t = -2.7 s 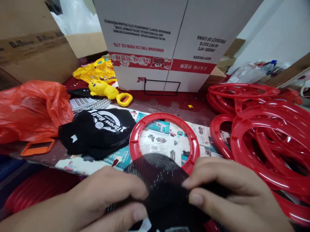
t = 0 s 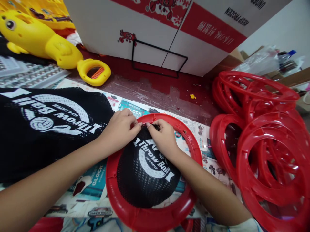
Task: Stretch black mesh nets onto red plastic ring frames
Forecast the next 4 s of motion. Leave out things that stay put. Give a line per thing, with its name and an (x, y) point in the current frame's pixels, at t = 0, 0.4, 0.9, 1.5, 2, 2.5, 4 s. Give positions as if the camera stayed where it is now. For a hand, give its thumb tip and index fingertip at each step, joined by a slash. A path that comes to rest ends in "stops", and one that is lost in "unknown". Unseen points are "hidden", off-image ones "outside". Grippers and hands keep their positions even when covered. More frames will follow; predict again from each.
red plastic ring frame: (154, 171) (153, 172) (152, 171) (152, 176) (152, 173) (152, 173) (150, 178)
left hand: (139, 122)/(134, 130) (144, 122)/(146, 118) (144, 128)/(149, 122) (146, 130)/(146, 121) (149, 135)/(154, 126) (150, 135)/(154, 125) (148, 138)/(154, 127)
right hand: (148, 123)/(151, 129) (155, 122)/(152, 126) (155, 120)/(154, 124) (156, 127)/(155, 130) (160, 123)/(158, 127) (160, 123)/(159, 127) (165, 127)/(163, 130)

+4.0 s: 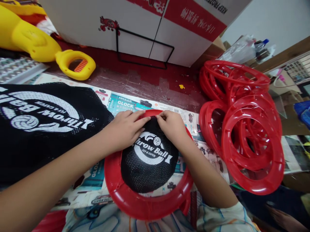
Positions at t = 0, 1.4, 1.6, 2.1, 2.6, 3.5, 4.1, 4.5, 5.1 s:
black mesh net with white logo: (149, 156) (147, 157) (147, 157) (144, 157) (141, 165) (138, 162) (138, 160) (138, 160) (138, 165)
red plastic ring frame: (149, 164) (145, 165) (144, 164) (144, 158) (136, 170) (134, 168) (135, 166) (136, 167) (136, 172)
left hand: (143, 127)/(148, 118) (146, 131)/(149, 117) (146, 130)/(149, 117) (137, 134)/(141, 130) (147, 121)/(149, 123) (150, 114)/(146, 117) (148, 114)/(143, 117) (148, 112)/(143, 116) (146, 116)/(144, 112)
right hand: (159, 116)/(157, 119) (160, 114)/(161, 117) (160, 114)/(160, 116) (155, 126)/(157, 127) (152, 127)/(151, 129) (156, 121)/(150, 119) (155, 120)/(150, 120) (157, 122)/(152, 121) (159, 130)/(156, 133)

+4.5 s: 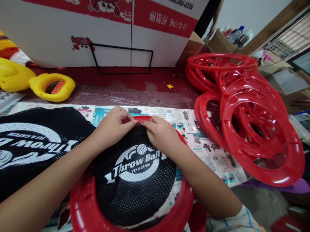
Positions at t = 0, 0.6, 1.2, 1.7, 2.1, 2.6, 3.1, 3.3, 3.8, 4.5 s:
black mesh net with white logo: (134, 174) (133, 180) (133, 177) (135, 175) (134, 175) (131, 180) stops
red plastic ring frame: (132, 182) (132, 189) (131, 185) (131, 184) (130, 185) (129, 187) stops
left hand: (135, 118)/(132, 123) (134, 122)/(132, 119) (134, 131)/(141, 129) (136, 131)/(144, 130) (138, 132)/(145, 128) (129, 133)/(136, 130) (131, 134)/(144, 128) (133, 134)/(144, 128) stops
right hand: (148, 126)/(143, 126) (151, 135)/(149, 138) (153, 130)/(146, 131) (153, 126)/(145, 129) (152, 128)/(147, 131) (151, 136)/(145, 135) (155, 131)/(149, 132) (155, 130)/(149, 131) (155, 129)/(150, 130) (156, 130)/(152, 132)

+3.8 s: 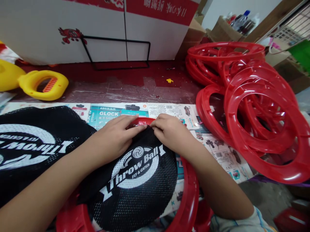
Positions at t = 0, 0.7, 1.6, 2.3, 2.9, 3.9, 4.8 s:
black mesh net with white logo: (132, 178) (133, 178) (121, 187) (120, 188) (118, 188) (120, 186) (120, 185)
red plastic ring frame: (128, 187) (127, 187) (118, 195) (119, 197) (117, 198) (118, 197) (118, 196)
left hand: (133, 133)/(145, 126) (133, 133)/(146, 125) (119, 132)/(121, 127) (131, 131)/(133, 132) (132, 130)/(133, 132) (132, 125)/(127, 129) (130, 124)/(125, 129)
right hand: (155, 126)/(150, 128) (156, 127)/(152, 129) (145, 144)/(149, 145) (145, 137)/(141, 137) (148, 138)/(146, 139) (141, 126)/(137, 129) (141, 128)/(139, 129)

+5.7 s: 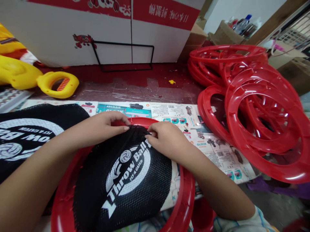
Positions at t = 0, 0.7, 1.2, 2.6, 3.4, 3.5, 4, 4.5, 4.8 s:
black mesh net with white logo: (124, 177) (122, 178) (123, 176) (125, 173) (127, 172) (127, 172) (127, 172) (125, 173) (126, 174)
red plastic ring frame: (123, 186) (122, 185) (122, 184) (123, 181) (125, 179) (125, 179) (125, 180) (124, 183) (125, 183)
left hand: (131, 126)/(129, 128) (132, 125)/(130, 128) (134, 122)/(132, 125) (134, 119)/(130, 125) (137, 128)/(147, 124) (137, 128)/(147, 124) stops
right hand: (147, 135)/(149, 138) (145, 127)/(145, 128) (148, 126)/(137, 127) (146, 126)/(144, 128) (156, 123)/(150, 119) (155, 123)/(150, 118) (154, 122)/(149, 116) (154, 123)/(153, 123) (149, 124)/(151, 126)

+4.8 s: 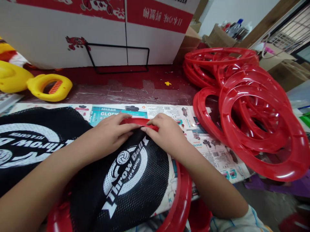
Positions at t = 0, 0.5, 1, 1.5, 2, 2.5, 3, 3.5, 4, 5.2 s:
left hand: (131, 131)/(140, 127) (131, 131)/(141, 123) (132, 131)/(141, 124) (130, 132)/(140, 124) (118, 132)/(121, 117) (134, 128)/(138, 128) (135, 126)/(133, 128) (134, 125)/(130, 130) (134, 123)/(130, 129) (135, 132)/(143, 127)
right hand: (144, 126)/(146, 128) (145, 122)/(146, 127) (146, 122)/(148, 128) (147, 122)/(147, 127) (143, 143)/(148, 143) (145, 140)/(144, 139) (143, 128)/(137, 129) (145, 127)/(137, 128) (143, 126)/(139, 130) (150, 126)/(147, 124)

